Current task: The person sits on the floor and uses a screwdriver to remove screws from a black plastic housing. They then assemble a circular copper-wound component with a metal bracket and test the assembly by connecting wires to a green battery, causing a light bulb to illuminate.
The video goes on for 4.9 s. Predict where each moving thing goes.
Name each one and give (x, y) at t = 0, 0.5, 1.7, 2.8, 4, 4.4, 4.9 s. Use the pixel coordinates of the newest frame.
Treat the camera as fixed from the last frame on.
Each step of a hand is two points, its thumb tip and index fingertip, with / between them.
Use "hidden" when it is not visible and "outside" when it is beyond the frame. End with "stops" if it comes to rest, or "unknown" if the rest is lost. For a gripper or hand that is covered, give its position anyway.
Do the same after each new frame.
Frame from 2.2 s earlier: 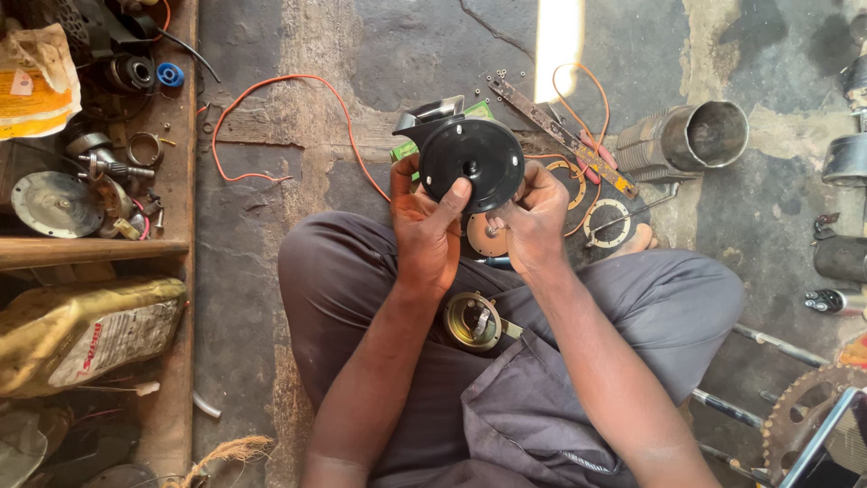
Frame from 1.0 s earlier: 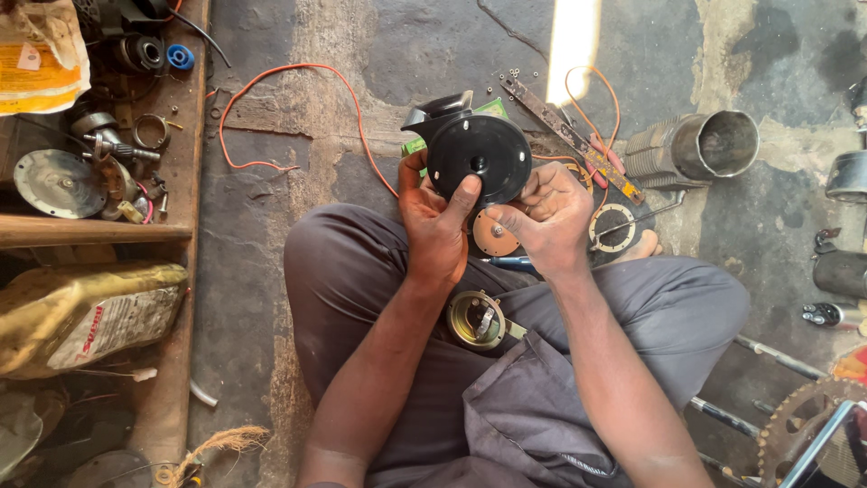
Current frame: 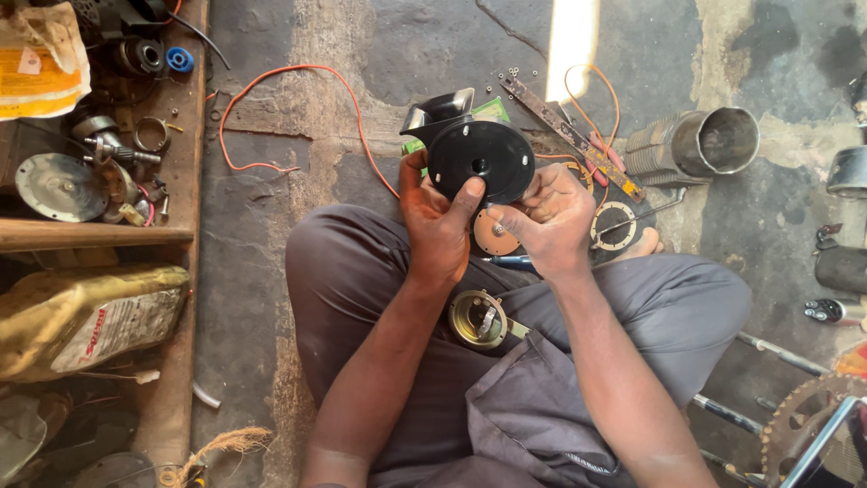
black plastic horn housing: (474, 157) (468, 153) (438, 189) (452, 198) (478, 202) (483, 203) (471, 200)
blue-handled screwdriver: (505, 260) (505, 260) hidden (493, 256) (661, 267) (658, 250) (657, 272)
left hand: (481, 182)/(440, 149) (483, 187)/(446, 147) (407, 174)/(467, 137) (368, 198)/(459, 128) (414, 179)/(490, 154) (417, 186)/(496, 165) (404, 177)/(481, 152)
right hand: (494, 209)/(520, 186) (498, 206)/(529, 186) (487, 213)/(489, 195) (511, 256)/(518, 257) (576, 249)/(615, 227) (588, 244)/(641, 215) (692, 290)/(658, 253)

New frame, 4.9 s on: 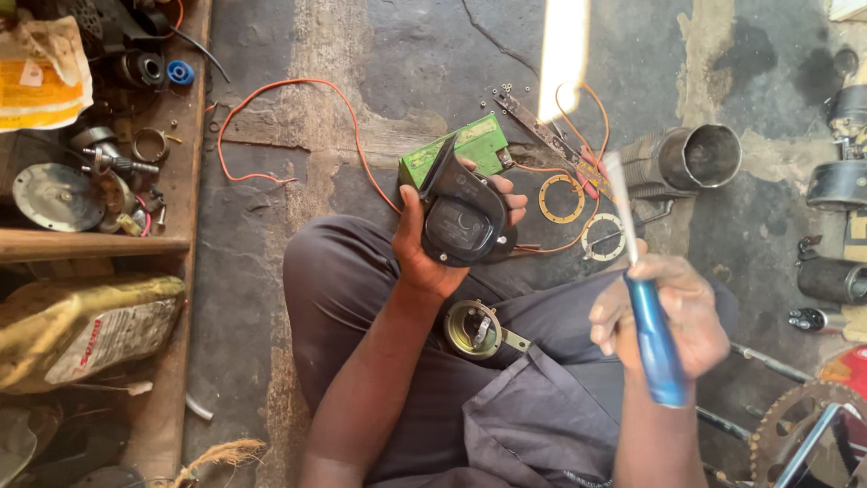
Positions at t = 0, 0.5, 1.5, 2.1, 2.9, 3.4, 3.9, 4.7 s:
black plastic horn housing: (462, 210) (454, 209) (468, 211) (476, 214) (482, 218) (483, 219) (489, 222) (501, 225)
blue-handled screwdriver: (639, 278) (643, 276) (707, 277) (618, 233) (605, 234) (605, 231) (626, 257) (636, 269)
left hand: (396, 188)/(470, 164) (389, 184)/(461, 161) (416, 185)/(481, 166) (432, 185)/(505, 185) (436, 183)/(517, 197) (442, 183)/(520, 199) (451, 191)/(508, 178) (472, 193)/(520, 180)
right hand: (672, 294)/(640, 259) (631, 282)/(617, 281) (678, 274)/(671, 250) (593, 235)/(586, 217) (663, 245)/(709, 168) (675, 241)/(669, 205) (690, 299)/(665, 239) (671, 301)/(681, 257)

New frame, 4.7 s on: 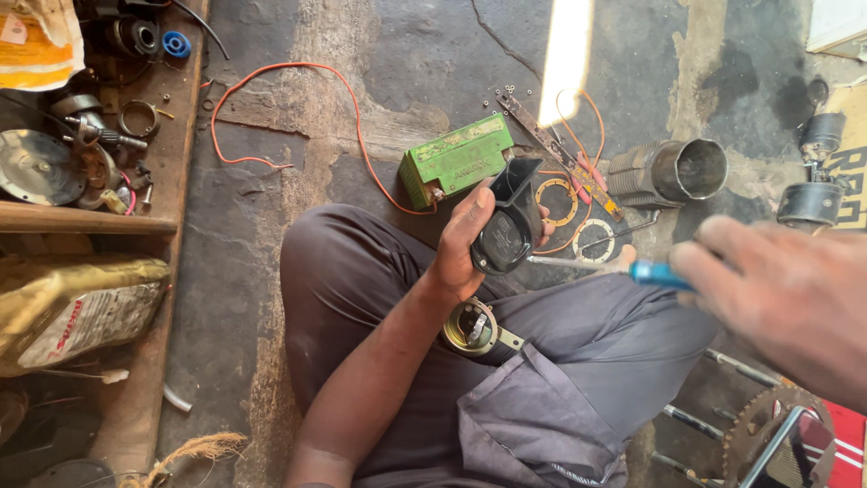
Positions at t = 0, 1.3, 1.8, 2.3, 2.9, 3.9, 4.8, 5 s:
black plastic horn housing: (508, 222) (511, 225) (509, 227) (512, 229) (505, 226) (494, 214) (493, 201) (495, 201)
blue-handled screwdriver: (639, 272) (637, 275) (634, 272) (638, 265) (640, 267) (632, 235) (664, 228) (644, 222)
left hand: (482, 188)/(528, 178) (491, 190)/(534, 192) (490, 189)/(533, 192) (491, 183)/(543, 191) (476, 183)/(533, 188) (458, 171)/(522, 189) (453, 157)/(517, 164) (456, 154)/(523, 158)
right hand: (674, 306)/(684, 264) (705, 314)/(674, 261) (692, 308)/(678, 266) (713, 289)/(718, 251) (763, 294)/(767, 231) (711, 254)/(719, 185) (733, 246)/(714, 191) (705, 234)/(708, 170)

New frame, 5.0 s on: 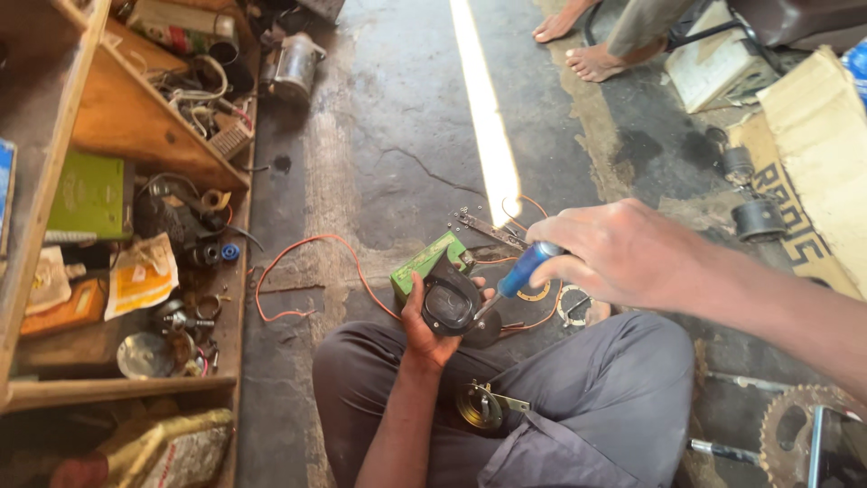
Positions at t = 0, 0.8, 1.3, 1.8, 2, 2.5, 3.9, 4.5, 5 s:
black plastic horn housing: (448, 297) (440, 296) (442, 299) (440, 315) (441, 336) (430, 387) stops
blue-handled screwdriver: (512, 282) (506, 302) (509, 296) (505, 324) (505, 375) (504, 463) (494, 482) stops
left hand: (409, 273)/(459, 262) (404, 272)/(451, 260) (404, 274)/(451, 264) (399, 291)/(448, 278) (399, 311)/(448, 296) (386, 367)/(435, 343) (380, 373)/(430, 344) (382, 370)/(431, 344) (384, 366)/(432, 342)
right hand: (548, 278)/(537, 239) (550, 311)/(535, 264) (567, 286)/(538, 265) (559, 319)/(534, 283) (581, 337)/(534, 339) (588, 445)/(544, 440) (547, 472)/(534, 459) (543, 481)/(535, 457) (575, 459)/(537, 470)

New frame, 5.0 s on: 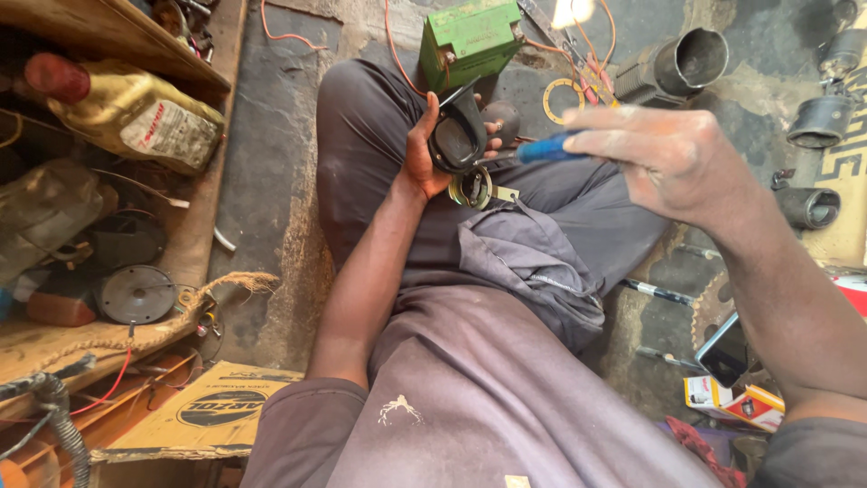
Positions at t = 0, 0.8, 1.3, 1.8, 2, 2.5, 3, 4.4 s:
blue-handled screwdriver: (530, 153) (528, 145) (535, 141) (530, 144) (531, 143) (525, 144) (522, 140) (521, 128)
right hand: (617, 154)/(581, 141) (607, 137)/(574, 109) (586, 151)/(595, 98) (613, 135)/(580, 121) (578, 153)/(588, 94) (570, 140)/(575, 104) (570, 148)/(575, 99) (547, 124)/(555, 74)

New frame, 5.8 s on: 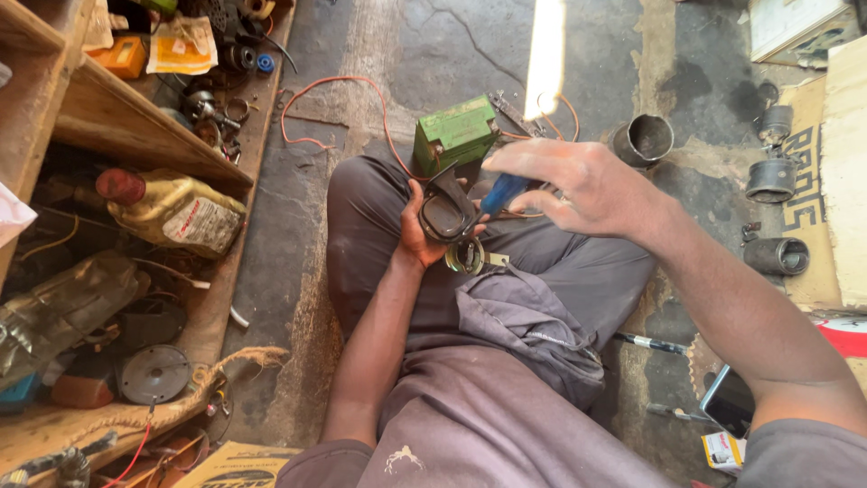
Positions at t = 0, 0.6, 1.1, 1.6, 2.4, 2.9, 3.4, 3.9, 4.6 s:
right hand: (518, 204)/(497, 163) (518, 215)/(517, 177) (523, 209)/(506, 170) (532, 194)/(517, 172) (521, 195)/(523, 164) (514, 202)/(505, 154) (522, 187)/(506, 171) (515, 191)/(516, 159) (515, 209)/(511, 180)

